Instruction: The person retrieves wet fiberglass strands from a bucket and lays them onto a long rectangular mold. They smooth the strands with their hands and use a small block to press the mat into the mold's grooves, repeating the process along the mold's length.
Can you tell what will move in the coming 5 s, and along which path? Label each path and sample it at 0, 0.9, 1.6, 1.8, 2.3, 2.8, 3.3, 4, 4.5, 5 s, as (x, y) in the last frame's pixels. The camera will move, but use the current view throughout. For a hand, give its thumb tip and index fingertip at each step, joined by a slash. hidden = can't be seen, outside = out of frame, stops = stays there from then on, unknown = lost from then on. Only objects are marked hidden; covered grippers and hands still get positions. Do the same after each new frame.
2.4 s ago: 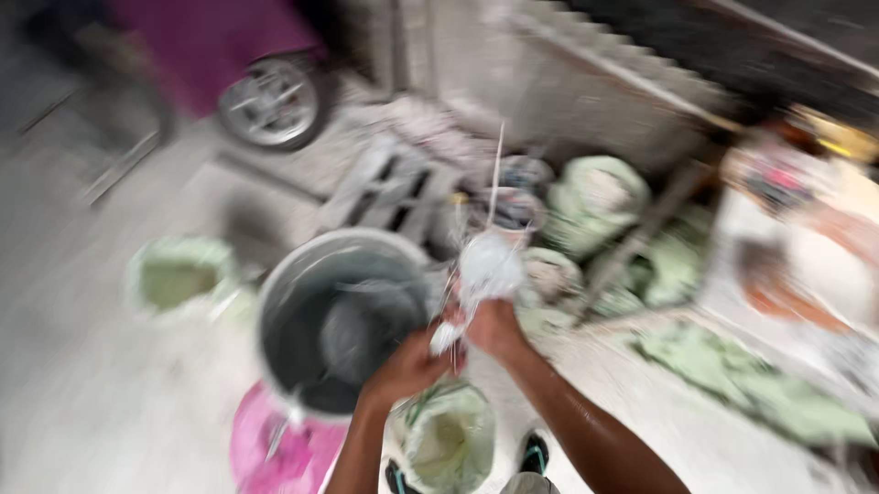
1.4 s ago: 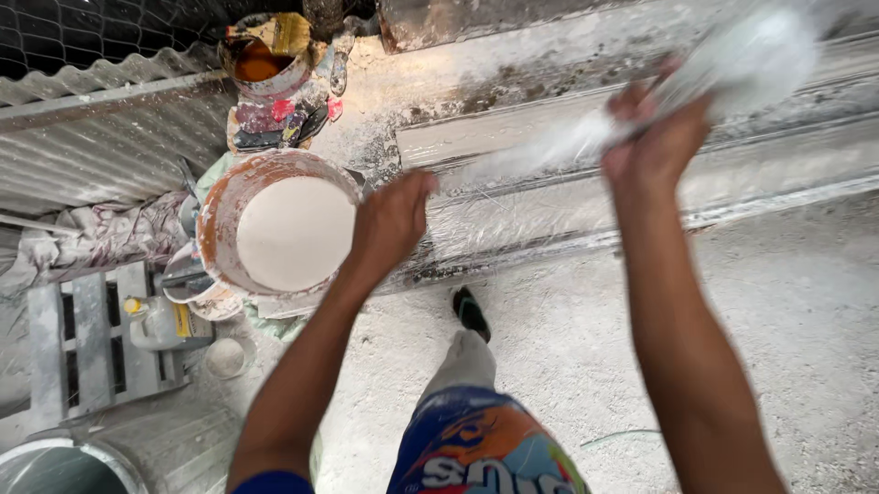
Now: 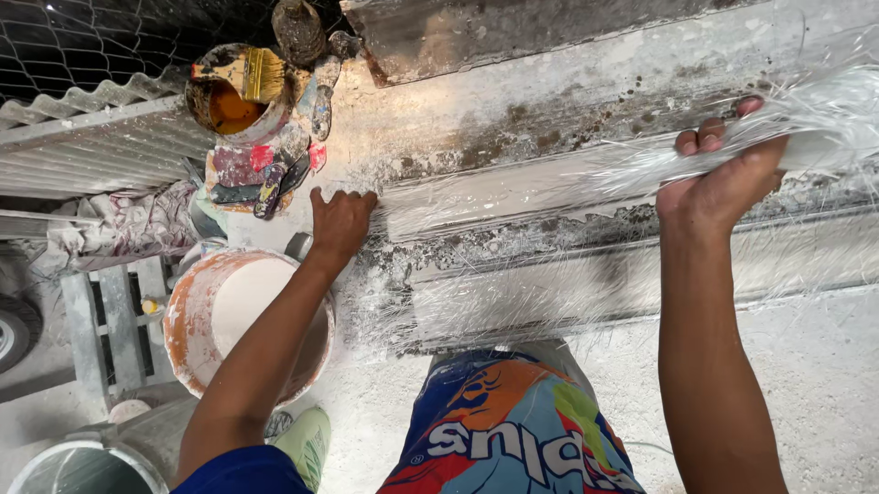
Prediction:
bundle of white fiberglass strands: (769, 134) (733, 104) (767, 103) (846, 64) (812, 111) (829, 134) outside outside outside outside
left hand: (363, 201)/(373, 202) (466, 195)/(438, 178) (574, 192)/(567, 177) (580, 207)/(581, 208) (628, 208)/(631, 213) (665, 206)/(653, 200) (697, 191)/(684, 165) (819, 177)/(810, 180) (831, 174)/(809, 171) (844, 160)/(818, 141)
right hand: (783, 113)/(758, 112) (738, 91)/(712, 59) (795, 84)/(747, 63) (850, 60)/(816, 58) (837, 100)/(783, 93) outside/(844, 80) outside outside outside outside

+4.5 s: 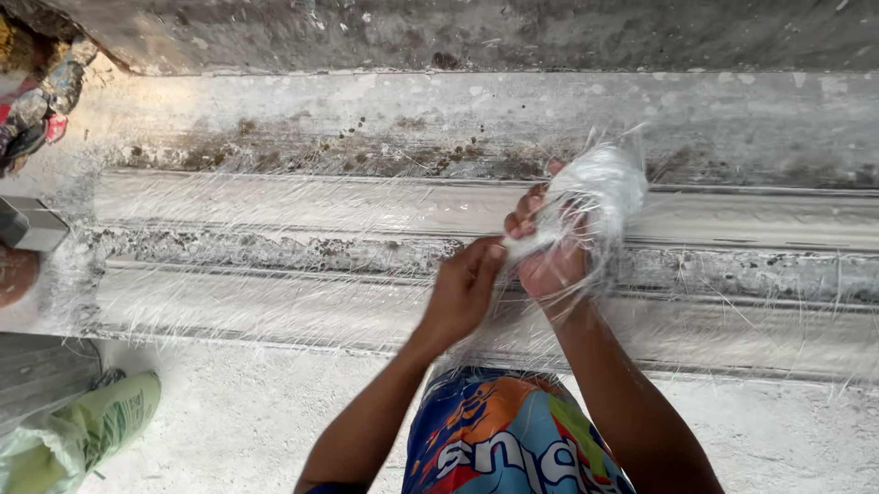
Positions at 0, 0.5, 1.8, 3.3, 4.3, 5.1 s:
bundle of white fiberglass strands: (588, 195) (695, 198) outside outside outside outside
left hand: (474, 246)/(475, 239) (467, 234)/(464, 211) (525, 207)/(513, 217) (626, 235)/(620, 236) (661, 216)/(644, 218) (868, 243)/(847, 247)
right hand: (613, 191)/(581, 161) (722, 196)/(683, 156) outside outside outside outside

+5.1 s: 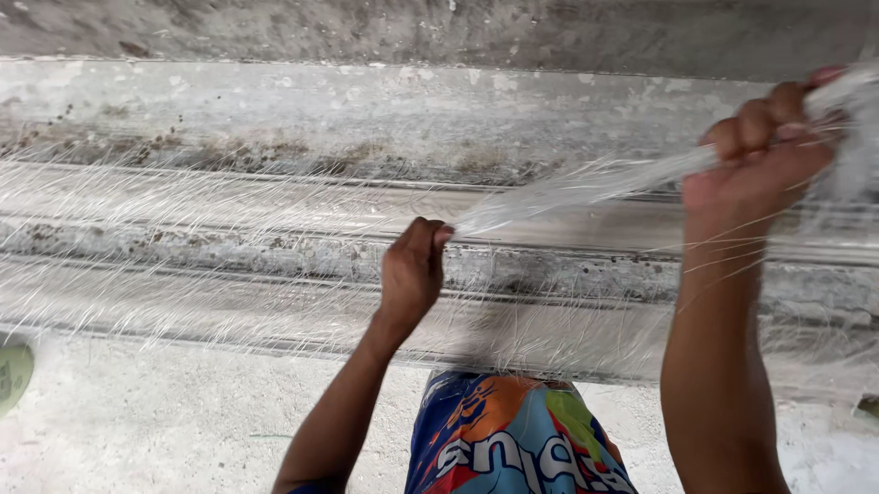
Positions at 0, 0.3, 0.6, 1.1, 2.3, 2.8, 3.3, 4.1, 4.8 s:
bundle of white fiberglass strands: (783, 123) (872, 192) outside outside (781, 183) outside outside outside outside
left hand: (446, 230)/(444, 233) (528, 230)/(520, 228) (500, 224)/(492, 223) (425, 218)/(420, 215) (258, 192)/(227, 174) (544, 229)/(543, 235) (677, 262)/(662, 236) (726, 286)/(722, 291) (763, 251)/(757, 255)
right hand: (827, 105)/(819, 92) outside outside outside/(870, 182) (768, 169)/(735, 164) outside outside outside outside

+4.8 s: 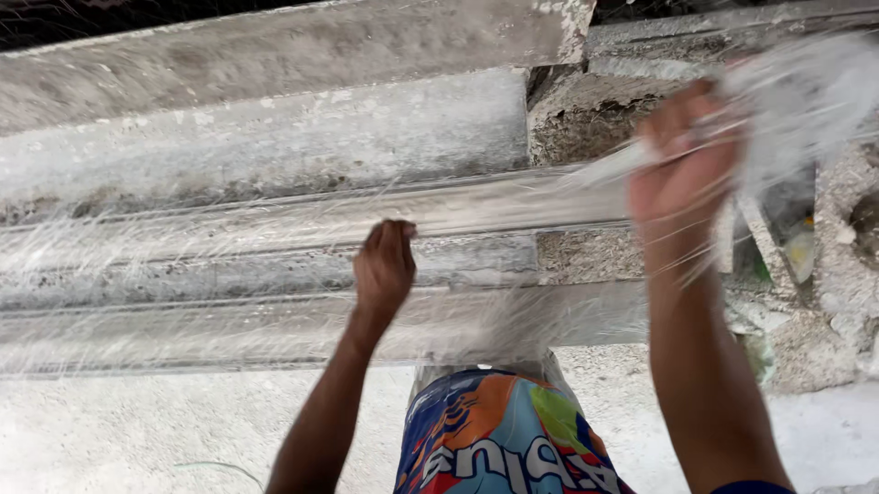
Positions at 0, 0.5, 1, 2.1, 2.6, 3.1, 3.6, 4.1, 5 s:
bundle of white fiberglass strands: (762, 110) (661, 150) (863, 94) (573, 153) (656, 75) (554, 172) outside (748, 170) outside
left hand: (402, 225)/(408, 229) (500, 241)/(507, 242) (437, 203)/(435, 209) (392, 206)/(402, 176) (244, 215)/(255, 206) (331, 191)/(315, 149) (551, 193)/(549, 197) (527, 199)/(512, 175) (585, 187)/(571, 184)
right hand: (723, 102)/(701, 105) (658, 140)/(624, 127) (859, 69)/(828, 74) (560, 133)/(527, 128) (659, 54)/(627, 58) (551, 151)/(511, 143) outside (755, 150)/(714, 137) outside

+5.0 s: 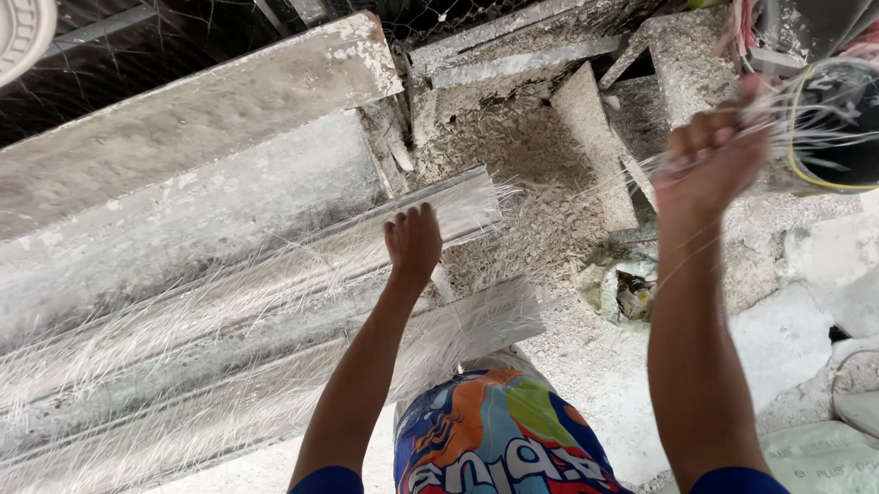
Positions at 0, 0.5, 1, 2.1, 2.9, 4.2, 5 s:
bundle of white fiberglass strands: (769, 126) (702, 101) (521, 182) (165, 257) hidden hidden hidden
left hand: (438, 208)/(427, 206) (455, 188)/(454, 188) (484, 231)/(477, 200) (23, 352)/(21, 334) outside outside outside
right hand: (772, 105)/(742, 84) (722, 62)/(682, 75) (520, 168)/(500, 170) (124, 246)/(134, 238) outside outside outside

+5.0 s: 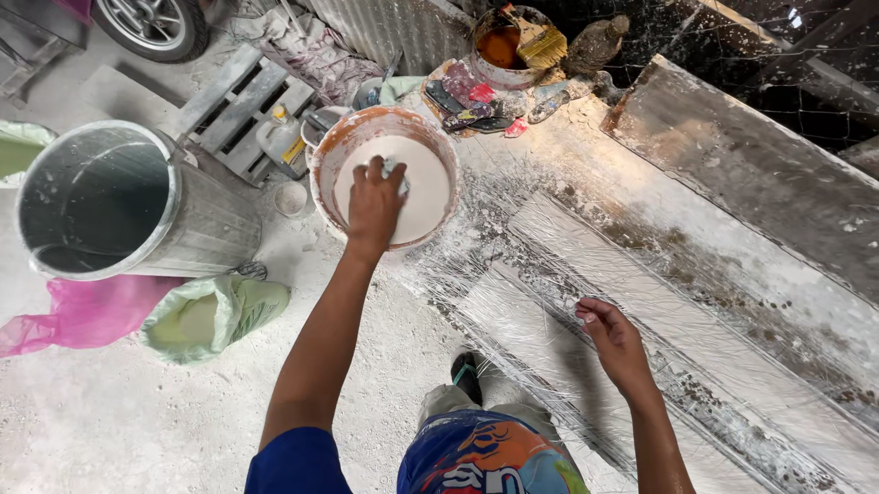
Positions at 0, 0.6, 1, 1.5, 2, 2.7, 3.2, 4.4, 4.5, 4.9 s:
small gray rectangular scoop: (391, 178) (398, 181) (427, 164) (544, 206) (525, 209) (572, 242) (671, 307) outside outside outside
left hand: (406, 199)/(404, 165) (367, 179)/(370, 168) (398, 177)/(404, 158) (521, 201)/(530, 190) (512, 201)/(516, 185) (562, 234)/(570, 217) (663, 297)/(674, 279) outside outside outside
right hand: (588, 316)/(581, 302) (586, 312)/(575, 301) (594, 318)/(586, 306) (673, 395)/(664, 380) (684, 409)/(674, 394) (692, 435)/(683, 417) outside outside outside outside

